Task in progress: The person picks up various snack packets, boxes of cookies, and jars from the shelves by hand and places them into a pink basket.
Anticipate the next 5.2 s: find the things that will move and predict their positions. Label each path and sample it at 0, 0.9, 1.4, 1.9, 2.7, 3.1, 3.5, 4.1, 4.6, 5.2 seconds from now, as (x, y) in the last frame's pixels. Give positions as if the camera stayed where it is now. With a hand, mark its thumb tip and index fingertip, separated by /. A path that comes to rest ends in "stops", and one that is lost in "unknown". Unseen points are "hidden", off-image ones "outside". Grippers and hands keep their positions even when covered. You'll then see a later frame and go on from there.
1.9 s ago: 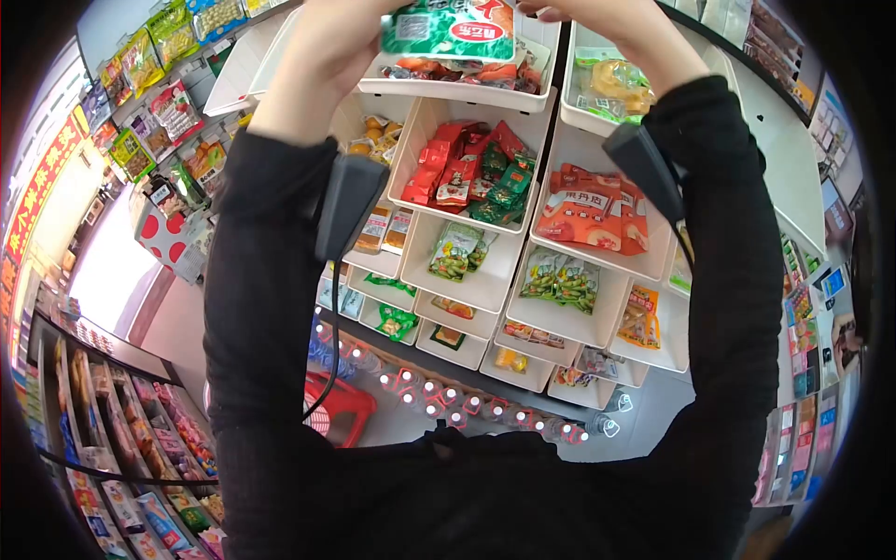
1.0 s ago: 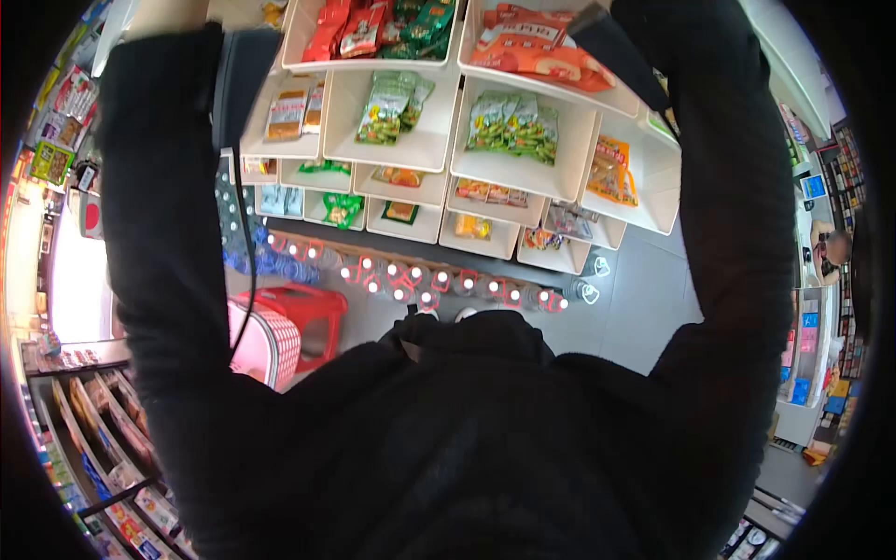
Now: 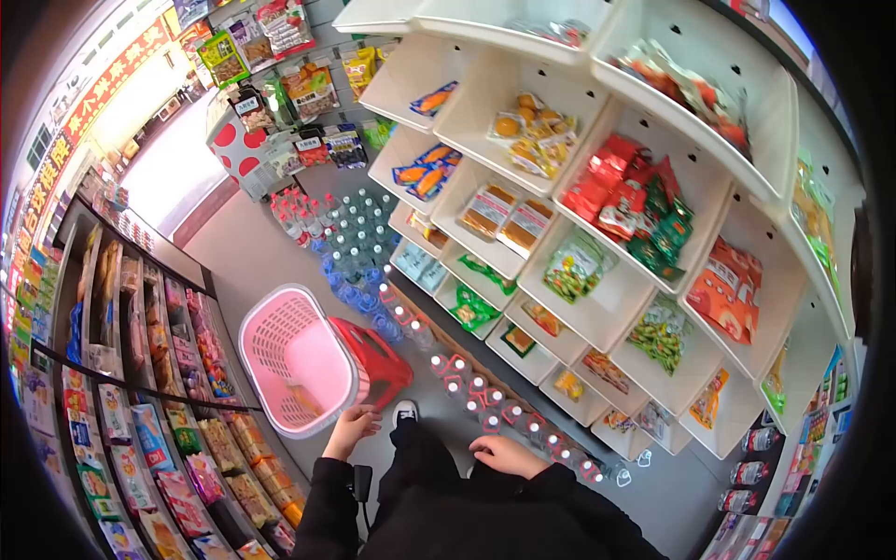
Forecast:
clear and green chicken snack packet: (304, 400) (304, 400) (304, 400) (303, 385) (355, 348) (468, 372) (744, 312) (838, 218) (828, 231) (828, 236)
left hand: (370, 416)/(376, 410) (291, 376)/(293, 372) (260, 374)/(260, 367) (274, 387)/(274, 381) (335, 368)/(340, 361) (441, 395)/(448, 385) (728, 318)/(733, 298) (837, 217)/(834, 226) (841, 192)/(837, 191) (839, 197)/(831, 190)
right hand: (477, 454)/(474, 447) (299, 372)/(301, 372) (309, 390)/(313, 386) (309, 400)/(314, 400) (377, 398)/(374, 390) (473, 426)/(467, 409) (726, 384)/(739, 343) (812, 331)/(847, 293) (849, 259)/(847, 240) (845, 214)/(849, 222)

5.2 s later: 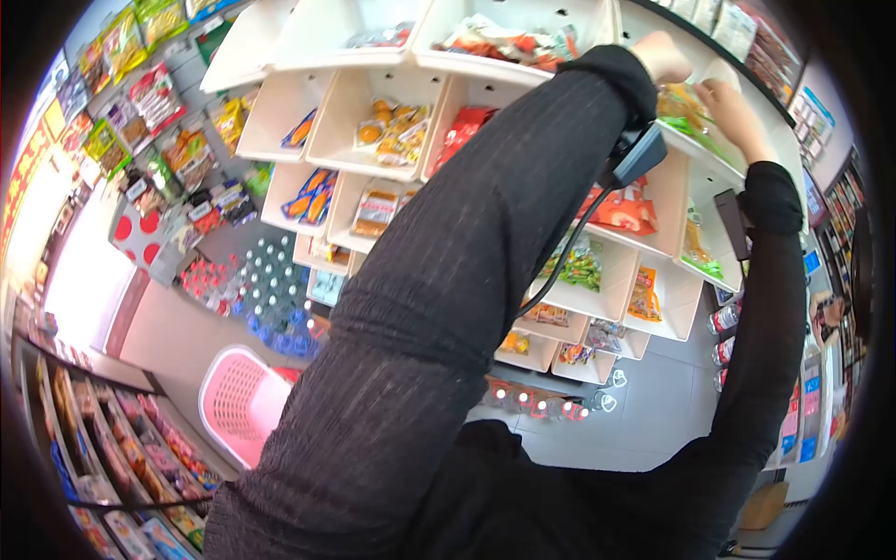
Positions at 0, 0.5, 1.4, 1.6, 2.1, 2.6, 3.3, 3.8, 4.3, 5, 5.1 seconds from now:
clear and green chicken snack packet: (685, 109) (666, 141) hidden hidden hidden hidden hidden hidden hidden hidden hidden
pink shopping basket: (245, 406) (245, 406) (245, 406) (245, 406) (245, 406) (245, 406) (271, 427) (283, 417) (278, 434) (312, 508) (324, 521)
red plastic stool: (288, 374) (288, 374) (288, 374) (288, 374) (288, 374) (288, 374) (288, 374) (305, 449) (306, 467) (350, 541) (362, 552)
left hand: (681, 72)/(673, 71) (571, 145)/(588, 137) (319, 483)/(318, 477) (309, 504)/(307, 498) (277, 543)/(276, 537) (307, 529)/(308, 523) (335, 469)/(336, 463) (325, 459)/(321, 445) (316, 472)/(314, 457) (351, 523)/(344, 512) (364, 532)/(357, 522)
right hand: (694, 84)/(704, 90) (704, 150)/(706, 114) (385, 439)/(381, 436) (346, 460)/(343, 458) (291, 497)/(292, 497) (283, 481)/(270, 480) (315, 458)/(298, 461) (322, 448)/(309, 449) (322, 470)/(307, 470) (370, 538)/(347, 540) (384, 549)/(359, 551)

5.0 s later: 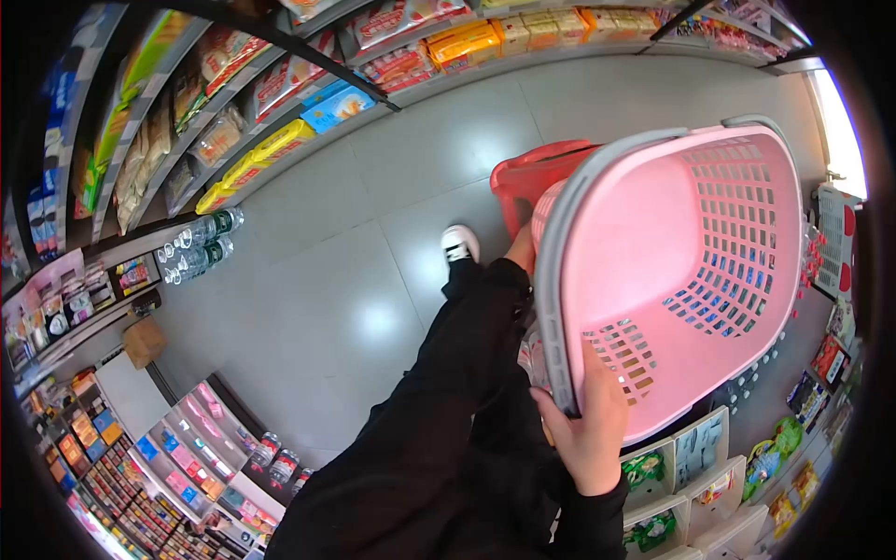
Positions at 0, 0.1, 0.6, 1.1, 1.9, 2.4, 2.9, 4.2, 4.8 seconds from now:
pink shopping basket: (666, 273) (632, 275) (302, 264) (174, 220) (166, 210) (209, 178) (236, 151) (180, 191) (139, 202)
red plastic stool: (532, 185) (504, 184) (376, 188) (294, 179) (299, 164) (304, 153) (357, 155) (361, 174) (361, 174)
left hand: (554, 210)/(575, 216) (521, 216)/(545, 220) (341, 221)/(363, 218) (248, 202)/(266, 203) (254, 193)/(273, 189) (292, 201)/(311, 199) (351, 193)/(370, 189) (219, 217)/(258, 179) (209, 226)/(237, 198)
right hand: (543, 393)/(586, 340) (498, 404)/(544, 347) (257, 363)/(263, 316) (171, 289)/(174, 255) (178, 318)/(179, 270) (219, 311)/(216, 257) (249, 292)/(243, 229) (243, 281)/(233, 233) (256, 301)/(249, 263)

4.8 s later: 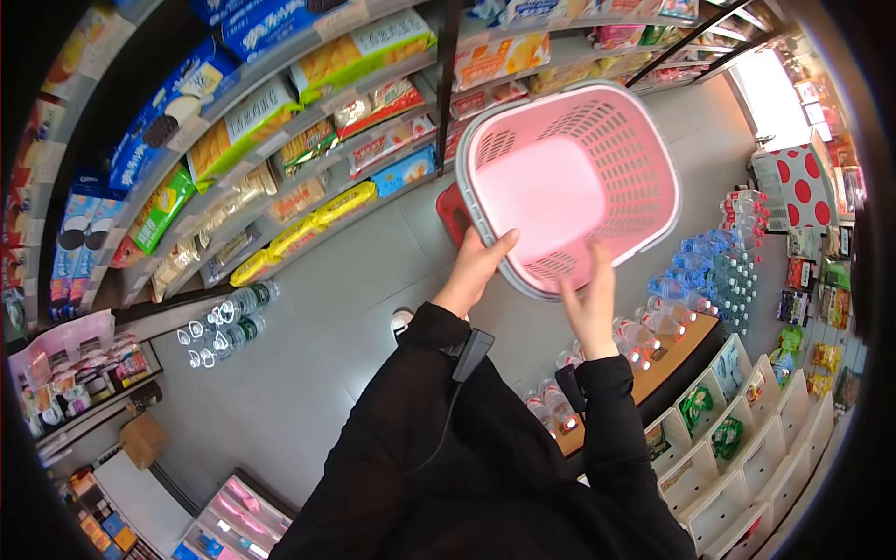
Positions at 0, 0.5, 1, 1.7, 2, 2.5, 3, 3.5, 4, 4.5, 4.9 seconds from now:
pink shopping basket: (567, 189) (580, 185) (579, 172) stops
green cracker box: hidden hidden hidden hidden hidden hidden hidden hidden hidden (205, 280) (548, 195)
left hand: (513, 232)/(506, 218) (509, 233)/(491, 223) (282, 365)/(273, 341) (100, 381)/(98, 357) unknown
right hand: (563, 280)/(597, 241) (592, 266)/(602, 257) (570, 298)/(573, 288) (111, 381)/(109, 354) (37, 396)/(32, 380) unknown

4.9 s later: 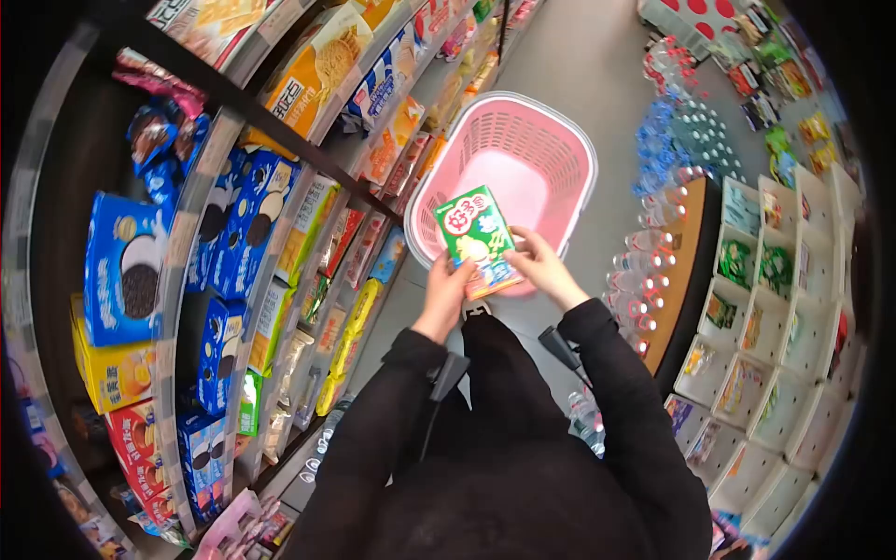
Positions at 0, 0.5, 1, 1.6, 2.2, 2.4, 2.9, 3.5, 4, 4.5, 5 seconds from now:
green cracker box: (479, 242) (469, 233) (463, 236) hidden hidden hidden hidden hidden (452, 319) hidden hidden
black Franzzi cookie box: hidden hidden hidden hidden hidden hidden hidden hidden (294, 382) (489, 217) (471, 233)
left hand: (469, 261)/(465, 246) (476, 242)/(478, 239) (472, 221)/(472, 221) outside/(187, 533) unknown
right hand: (503, 257)/(508, 233) (488, 230)/(482, 220) (485, 226)/(487, 225) (211, 532)/(185, 516) unknown

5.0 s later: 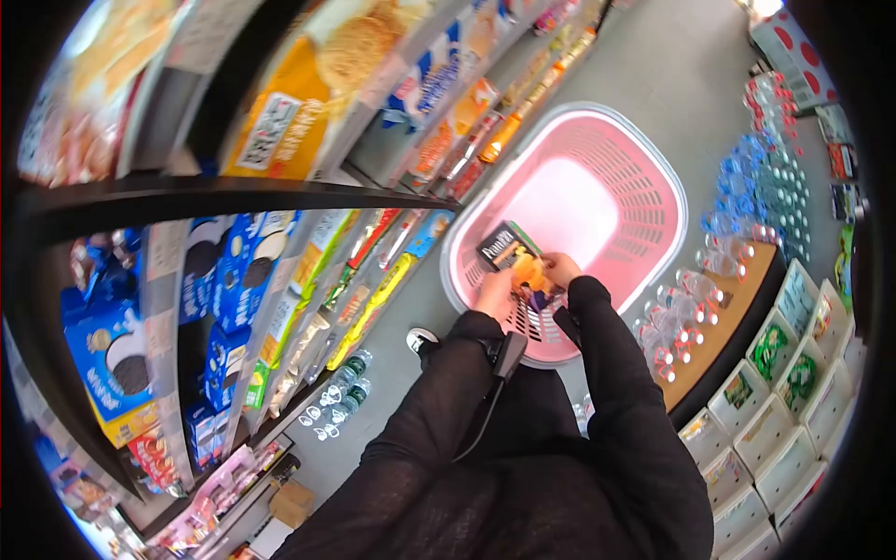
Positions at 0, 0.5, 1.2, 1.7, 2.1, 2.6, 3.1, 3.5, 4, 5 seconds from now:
brown Franzzi cookie box: (103, 509) (103, 509) (103, 509) (100, 513) (108, 532) (148, 521) (470, 296) (535, 275) (517, 271) hidden
left hand: (517, 273)/(525, 273) (356, 374)/(357, 346) (122, 535)/(112, 527) (111, 523)/(101, 514) (118, 531)/(108, 526) (173, 542)/(145, 516) (434, 352)/(434, 311) (532, 281)/(539, 273) (526, 288)/(529, 288) unknown
right hand: (542, 273)/(539, 261) (477, 327)/(482, 305) unknown

